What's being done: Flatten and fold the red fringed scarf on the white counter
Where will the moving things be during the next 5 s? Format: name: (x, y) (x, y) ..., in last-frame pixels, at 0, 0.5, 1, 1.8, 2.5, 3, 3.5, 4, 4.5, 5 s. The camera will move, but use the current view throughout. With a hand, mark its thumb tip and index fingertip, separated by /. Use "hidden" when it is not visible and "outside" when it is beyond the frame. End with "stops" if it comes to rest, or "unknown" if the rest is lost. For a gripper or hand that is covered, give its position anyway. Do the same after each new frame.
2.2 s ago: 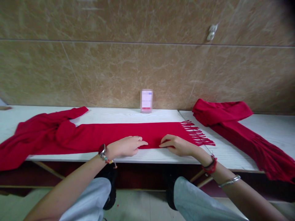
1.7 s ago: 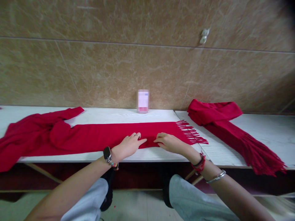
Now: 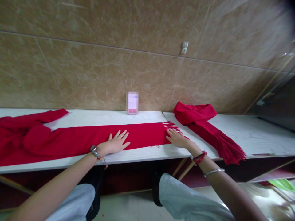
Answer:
red fringed scarf: (83, 139) (83, 139) (75, 140) (71, 140) (71, 140) (71, 138) (71, 139) (70, 139) (70, 141) (70, 142)
left hand: (130, 143)/(129, 134) (133, 141)/(131, 132) (121, 146)/(123, 135) (100, 146)/(109, 145) (102, 147)/(108, 149) (94, 150)/(105, 149) (95, 152)/(110, 152) (97, 154)/(112, 150) (106, 149)/(111, 142) (106, 142)/(113, 139)
right hand: (168, 138)/(165, 135) (138, 143)/(137, 134) (141, 139)/(140, 130) (120, 146)/(113, 145) (119, 147)/(117, 149) (121, 147)/(118, 148) (123, 150)/(116, 152) (125, 150)/(120, 151) (123, 143)/(121, 145) (122, 140)/(119, 139)

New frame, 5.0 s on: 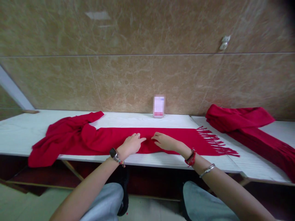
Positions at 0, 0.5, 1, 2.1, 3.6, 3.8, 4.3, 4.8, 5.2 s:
red fringed scarf: (112, 139) (110, 137) (109, 139) (114, 137) (127, 129) (131, 136) (145, 133) (131, 132) (136, 134)
left hand: (140, 142)/(145, 139) (141, 143)/(136, 133) (140, 144)/(135, 132) (146, 133)/(145, 128) (176, 104)/(175, 103) (185, 112)/(185, 111) (194, 142)/(192, 135) (160, 131)/(166, 131) (169, 143)/(171, 144)
right hand: (154, 141)/(151, 140) (150, 143)/(148, 133) (175, 144)/(170, 140) (189, 133)/(187, 130) (193, 129)/(183, 120) (212, 134)/(199, 127) (213, 143)/(199, 138) (194, 137)/(188, 133) (206, 143)/(193, 140)

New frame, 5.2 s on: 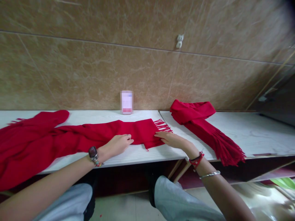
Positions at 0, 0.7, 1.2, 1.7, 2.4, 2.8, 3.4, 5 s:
red fringed scarf: (88, 136) (81, 133) (92, 138) (95, 134) (92, 134) (90, 135) (90, 135) (89, 137)
left hand: (127, 141)/(131, 142) (127, 125)/(135, 119) (142, 147)/(143, 136) (141, 138)/(144, 133) (133, 139)/(139, 137) (135, 140)/(138, 139) (138, 139)/(142, 140) (70, 147)/(67, 130)
right hand: (162, 138)/(153, 135) (157, 126)/(151, 122) (161, 137)/(154, 137) (157, 135)/(151, 135) (156, 141)/(148, 139) (154, 142)/(148, 140) (152, 134)/(149, 134) (113, 139)/(114, 132)

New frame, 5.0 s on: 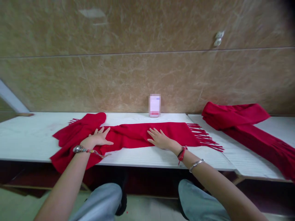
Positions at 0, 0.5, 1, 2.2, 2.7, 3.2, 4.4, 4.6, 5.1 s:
red fringed scarf: (127, 136) (123, 137) (130, 134) (135, 134) (137, 129) (140, 129) stops
left hand: (113, 143)/(109, 128) (87, 137)/(85, 129) (90, 126)/(90, 117) (110, 139)/(117, 139) (135, 143)/(141, 139) (138, 142)/(145, 140) (147, 142)/(152, 141) (146, 143)/(150, 142) (144, 140)/(151, 140)
right hand: (148, 140)/(147, 133) (152, 141)/(149, 135) (153, 140)/(151, 136) (159, 139)/(156, 133) (161, 147)/(156, 135) (163, 144)/(159, 143) (163, 142)/(158, 142) (165, 142)/(156, 140) (164, 139)/(161, 141)

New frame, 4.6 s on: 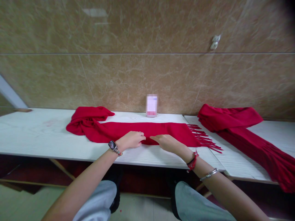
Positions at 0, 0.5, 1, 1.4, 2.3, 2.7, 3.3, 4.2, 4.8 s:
red fringed scarf: (134, 128) (135, 127) (135, 128) (135, 128) (133, 128) (133, 128) (125, 131) (124, 132) (122, 131)
left hand: (141, 142)/(144, 141) (138, 139)/(145, 139) (136, 141)/(142, 143) (143, 140)/(145, 140) (143, 139)/(145, 140) (144, 141)/(149, 142) (150, 138)/(144, 131) (146, 129)/(143, 124) (145, 128)/(139, 123)
right hand: (159, 141)/(150, 139) (158, 138)/(156, 140) (160, 146)/(154, 145) (160, 146)/(154, 141) (163, 141)/(164, 142) (164, 143)/(162, 143) (163, 143)/(158, 142) (152, 134)/(153, 127) (151, 129)/(154, 123)

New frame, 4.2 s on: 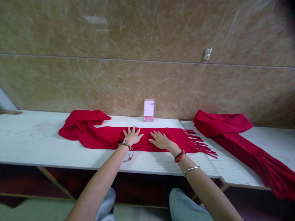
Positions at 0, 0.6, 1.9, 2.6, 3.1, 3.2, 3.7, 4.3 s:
left hand: (143, 134)/(140, 129) (142, 133)/(136, 128) (140, 147)/(137, 136) (138, 146)/(134, 135) (149, 141)/(147, 132) (150, 142)/(147, 134) (153, 135)/(152, 129) (153, 135)/(151, 130)
right hand: (149, 139)/(150, 132) (148, 134)/(151, 128) (144, 151)/(149, 134) (138, 149)/(143, 135) (160, 138)/(164, 131) (160, 139)/(164, 132) (155, 135)/(157, 129) (171, 133)/(172, 130)

